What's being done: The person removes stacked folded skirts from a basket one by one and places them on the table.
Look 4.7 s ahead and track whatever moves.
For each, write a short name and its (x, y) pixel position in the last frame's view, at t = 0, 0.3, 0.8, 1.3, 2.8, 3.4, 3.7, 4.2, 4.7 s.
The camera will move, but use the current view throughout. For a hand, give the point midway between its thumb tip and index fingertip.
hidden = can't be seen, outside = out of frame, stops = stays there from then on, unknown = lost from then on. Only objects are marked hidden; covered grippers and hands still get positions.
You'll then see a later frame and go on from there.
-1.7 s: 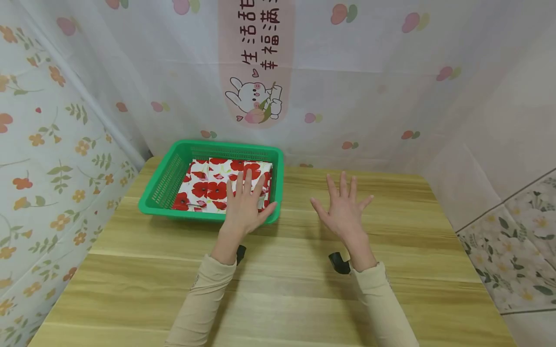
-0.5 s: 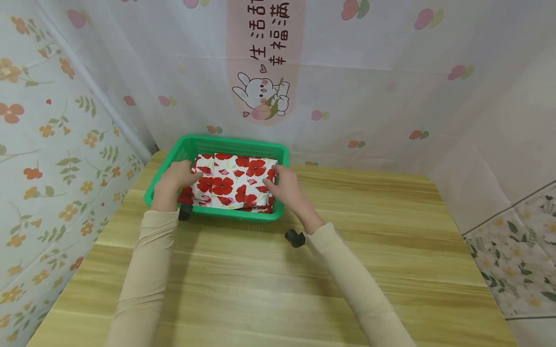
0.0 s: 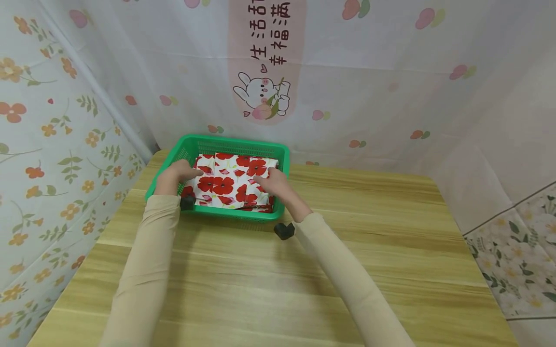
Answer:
folded white skirt with red flowers: (234, 180) (234, 180) (234, 181) (234, 181) (234, 178) (240, 162) (251, 158) (275, 159) (300, 168)
left hand: (198, 175) (198, 175) (197, 179) (197, 182) (199, 169) (206, 153) (214, 149) (237, 152) (260, 160)
right hand: (264, 173) (263, 176) (265, 175) (263, 178) (263, 172) (277, 155) (289, 152) (315, 151) (339, 160)

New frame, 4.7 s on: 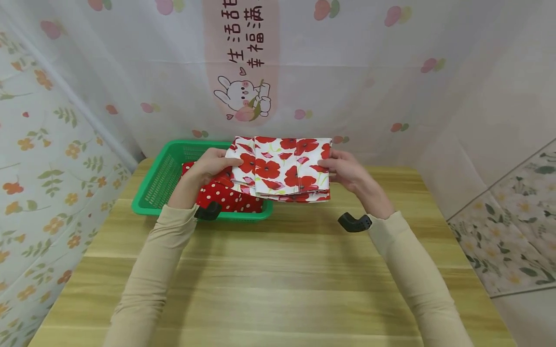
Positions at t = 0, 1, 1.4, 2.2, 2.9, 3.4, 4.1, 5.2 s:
folded white skirt with red flowers: (280, 168) (310, 172) (319, 175) (334, 181) (340, 187) (337, 191) (334, 197) (330, 201)
left hand: (243, 161) (273, 167) (280, 170) (299, 179) (306, 186) (304, 191) (304, 197) (298, 205)
right hand: (320, 158) (354, 162) (363, 164) (379, 172) (380, 180) (376, 185) (369, 191) (369, 201)

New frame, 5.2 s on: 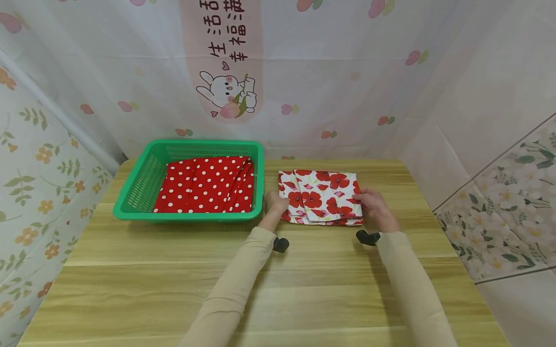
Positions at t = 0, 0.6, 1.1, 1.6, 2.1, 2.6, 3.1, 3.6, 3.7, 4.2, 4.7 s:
left hand: (288, 202) (292, 192) (303, 187) (291, 177) (260, 169) (234, 169) (205, 169) (181, 176) (177, 177) (172, 181) (173, 188)
right hand: (359, 195) (360, 187) (345, 176) (328, 170) (311, 167) (286, 167) (257, 171) (244, 171) (243, 171) (238, 173) (236, 177)

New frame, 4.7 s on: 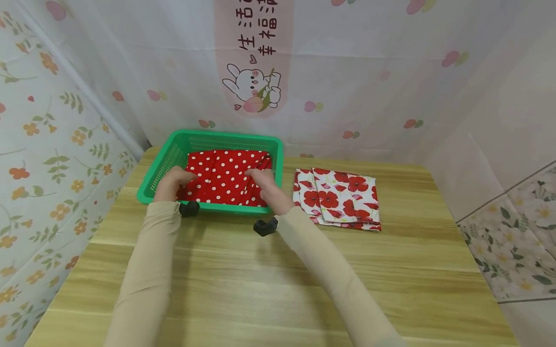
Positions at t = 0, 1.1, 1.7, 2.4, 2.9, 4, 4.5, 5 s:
folded red polka-dot skirt: (224, 177) (224, 177) (223, 176) (222, 176) (222, 175) (224, 151) (220, 153) (213, 166)
left hand: (194, 178) (188, 177) (192, 176) (191, 175) (193, 169) (191, 139) (184, 140) (171, 154)
right hand: (255, 172) (250, 176) (253, 173) (250, 171) (251, 169) (261, 140) (262, 139) (254, 147)

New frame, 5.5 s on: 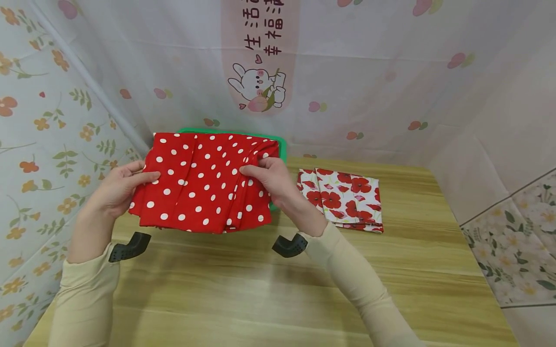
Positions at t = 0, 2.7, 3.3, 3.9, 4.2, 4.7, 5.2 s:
folded red polka-dot skirt: (207, 181) (193, 270) stops
right hand: (245, 165) (228, 257) (231, 260) (236, 260) (242, 256) (252, 240) (252, 222)

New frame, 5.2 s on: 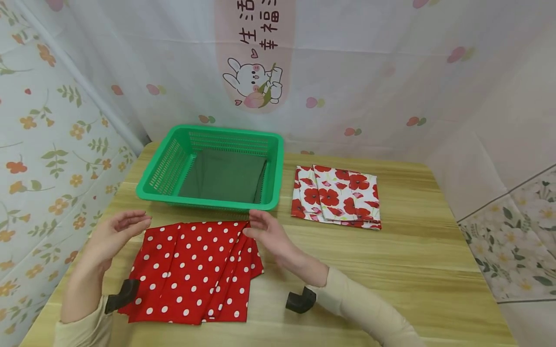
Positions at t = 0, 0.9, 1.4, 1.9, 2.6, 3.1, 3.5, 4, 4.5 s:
left hand: (146, 218) (173, 167) (181, 154) (192, 148) (188, 152) (190, 157) (191, 159) (192, 168) (198, 170)
right hand: (249, 221) (247, 187) (247, 171) (248, 161) (255, 158) (254, 158) (256, 159) (254, 161) (255, 163)

